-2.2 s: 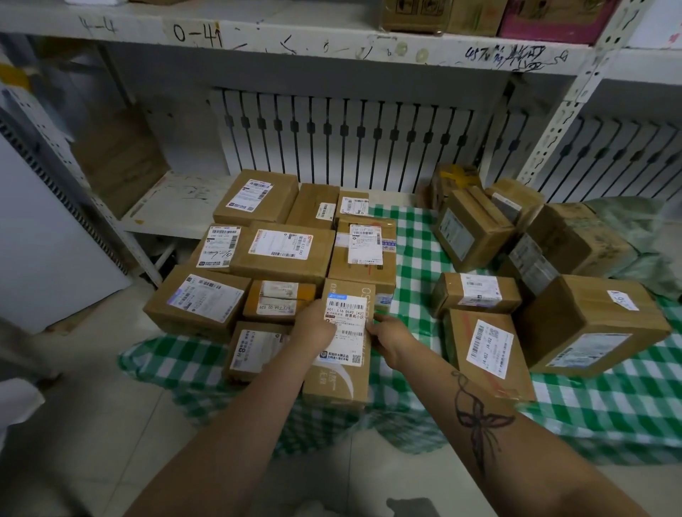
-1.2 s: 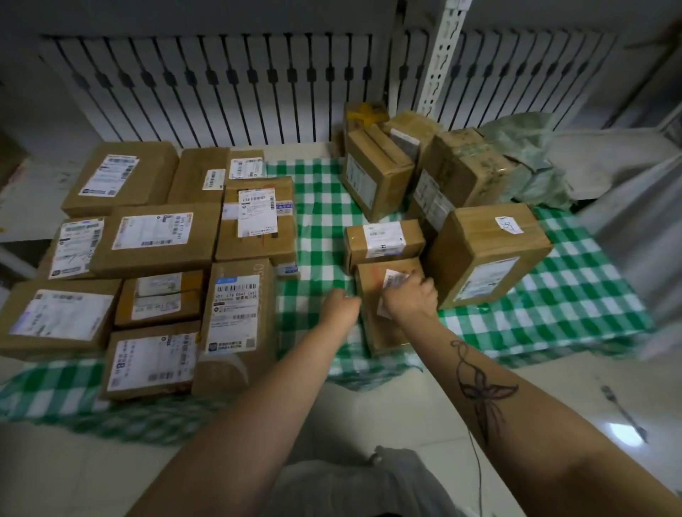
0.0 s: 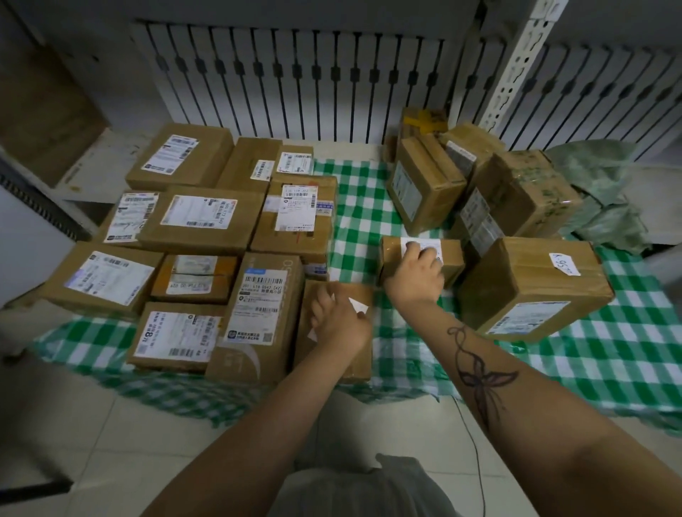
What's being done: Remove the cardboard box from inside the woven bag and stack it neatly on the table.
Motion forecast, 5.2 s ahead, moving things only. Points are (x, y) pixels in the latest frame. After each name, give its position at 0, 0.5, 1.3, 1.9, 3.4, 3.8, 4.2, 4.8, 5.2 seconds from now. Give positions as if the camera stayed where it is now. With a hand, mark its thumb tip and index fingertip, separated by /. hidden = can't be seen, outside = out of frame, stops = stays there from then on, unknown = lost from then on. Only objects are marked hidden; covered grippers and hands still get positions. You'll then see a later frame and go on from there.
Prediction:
small narrow cardboard box: (421, 259) (404, 250) (384, 230) (371, 225) (367, 256) stops
medium cardboard box with white label: (425, 181) (425, 181) (425, 181) (425, 181) (421, 179) (391, 159) (372, 161) (340, 163) (340, 163)
left hand: (362, 310)/(332, 276) (366, 254)/(362, 265) (363, 233)/(362, 226) (364, 229)/(342, 215) (402, 210)/(408, 210) (393, 188)/(388, 197) (371, 172)/(368, 181) (362, 178)/(367, 181) (400, 167)/(404, 168)
right hand: (398, 272)/(415, 246) (409, 253)/(400, 228) (376, 220)/(402, 223) (379, 233)/(374, 240) (418, 187)/(454, 163) (404, 164)/(428, 167) (388, 166)/(396, 177) (360, 175)/(362, 183) (432, 149)/(446, 147)

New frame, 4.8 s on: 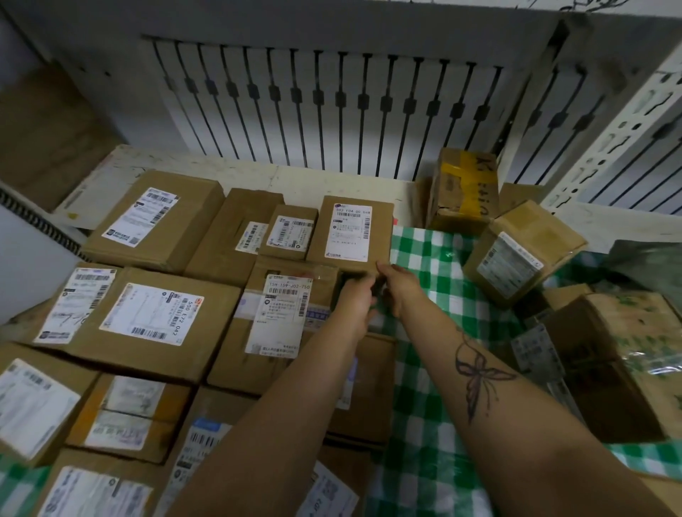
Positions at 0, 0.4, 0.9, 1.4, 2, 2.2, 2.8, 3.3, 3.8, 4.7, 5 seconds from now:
small taped cardboard box: (523, 253) (529, 249) (535, 245) (519, 240) (499, 244) (473, 256) (434, 280) (426, 250) (423, 252) stops
left hand: (375, 274)/(382, 274) (428, 272)/(434, 270) (502, 241)/(486, 215) (487, 243)/(466, 202) (484, 221)/(482, 212) (466, 220)/(461, 211) (429, 305)/(398, 282) (422, 279)/(416, 279) (424, 333)/(402, 301) (446, 328)/(448, 343) (507, 327)/(500, 320)
right hand: (374, 263)/(377, 267) (478, 252)/(499, 247) (522, 263)/(569, 268) (504, 266)/(565, 265) (494, 255)/(529, 255) (517, 245)/(522, 249) (456, 293)/(467, 289) (442, 279)/(456, 281) (439, 292)/(456, 284) (464, 315)/(459, 300) (518, 317)/(515, 296)

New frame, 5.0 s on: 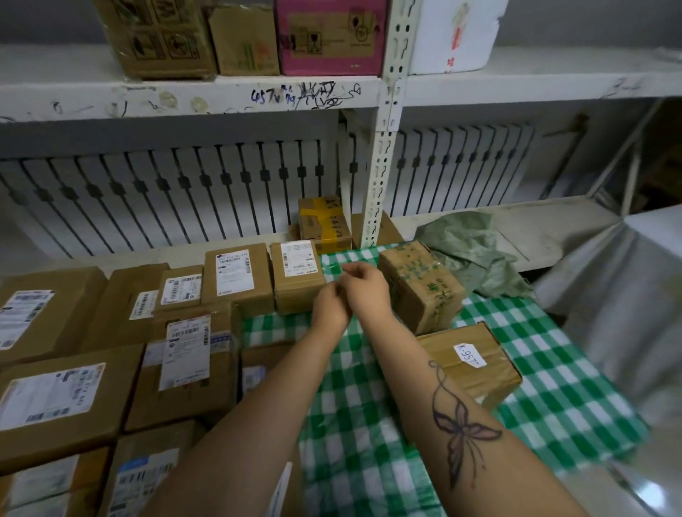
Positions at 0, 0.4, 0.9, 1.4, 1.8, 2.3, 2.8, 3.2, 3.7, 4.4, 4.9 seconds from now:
large cardboard box with K-957 sticker: (469, 368) (469, 368) (439, 384) (424, 403) (370, 430) (351, 454) (357, 466) stops
cardboard box with green-printed tape: (420, 286) (420, 286) (420, 286) (420, 286) (420, 286) (420, 286) (417, 306) (412, 303) (383, 293) (366, 276) (358, 262)
left hand: (343, 286)/(344, 287) (381, 329)/(383, 329) (434, 364)/(403, 359) (464, 387)/(387, 361) (374, 396)/(340, 393) (348, 432)/(320, 408) (375, 359)/(342, 323) (375, 349)/(347, 319) (355, 320)/(339, 321) (359, 304)/(343, 311) (349, 287)/(336, 297)
right hand: (343, 275)/(341, 266) (386, 297)/(377, 291) (478, 335)/(492, 316) (464, 343)/(465, 342) (402, 400)/(410, 383) (374, 406)/(394, 398) (404, 317)/(473, 306) (397, 304)/(456, 292) (415, 255)/(420, 263) (384, 301)/(396, 289) (385, 289)/(387, 278)

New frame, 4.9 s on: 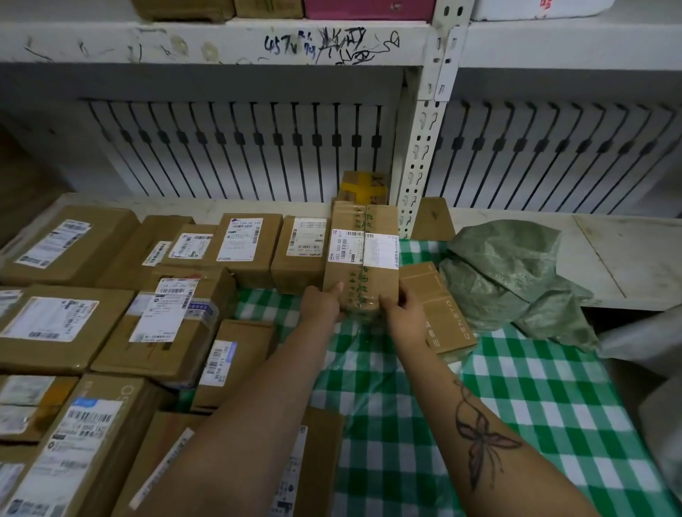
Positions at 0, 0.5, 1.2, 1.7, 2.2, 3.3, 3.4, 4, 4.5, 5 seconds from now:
cardboard box with green-printed tape: (362, 256) (362, 272) stops
oblong cardboard box with large label: (437, 309) (437, 309) (428, 306) (424, 280) (322, 310) (264, 303) (259, 304) (260, 289) (265, 295) (267, 301)
left hand: (341, 283)/(328, 290) (331, 300)/(326, 303) (366, 312)/(333, 304) (374, 293)/(335, 293) (289, 302)/(274, 290) (265, 313)/(276, 321) (262, 308)/(278, 316) (274, 286)/(294, 290) (289, 299)/(305, 303) (283, 320)/(287, 322)
right hand: (379, 294)/(390, 281) (386, 310)/(389, 290) (414, 330)/(458, 314) (425, 312)/(453, 303) (370, 308)/(393, 298) (282, 300)/(277, 308) (291, 297)/(289, 305) (297, 302)/(295, 291) (306, 319)/(303, 300) (309, 347)/(310, 347)

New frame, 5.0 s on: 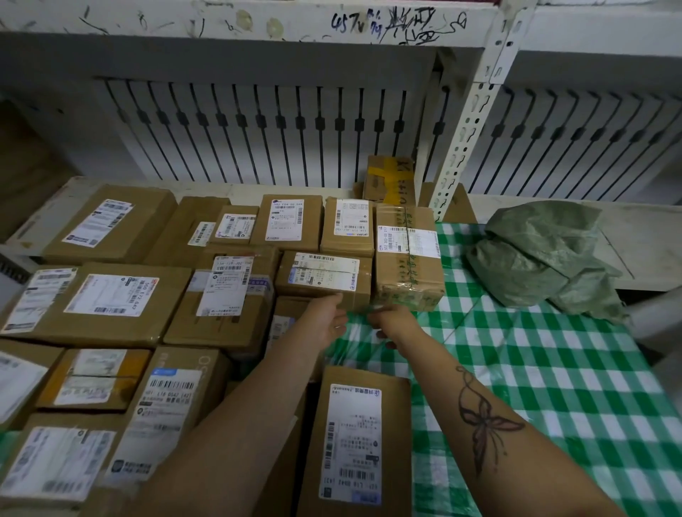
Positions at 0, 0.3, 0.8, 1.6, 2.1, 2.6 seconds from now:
large cardboard box with K-957 sticker: (357, 442) (357, 442) (364, 433) (391, 347) (379, 331) (379, 334)
left hand: (344, 296)/(343, 298) (344, 320)/(354, 327) (337, 359)/(348, 370) (366, 329)/(355, 334) (344, 308)/(338, 296) (343, 317)/(319, 295)
right hand: (371, 320)/(368, 321) (356, 344)/(361, 342) (350, 367)/(374, 366) (445, 306)/(447, 325) (445, 340)/(447, 340) (413, 333)/(447, 312)

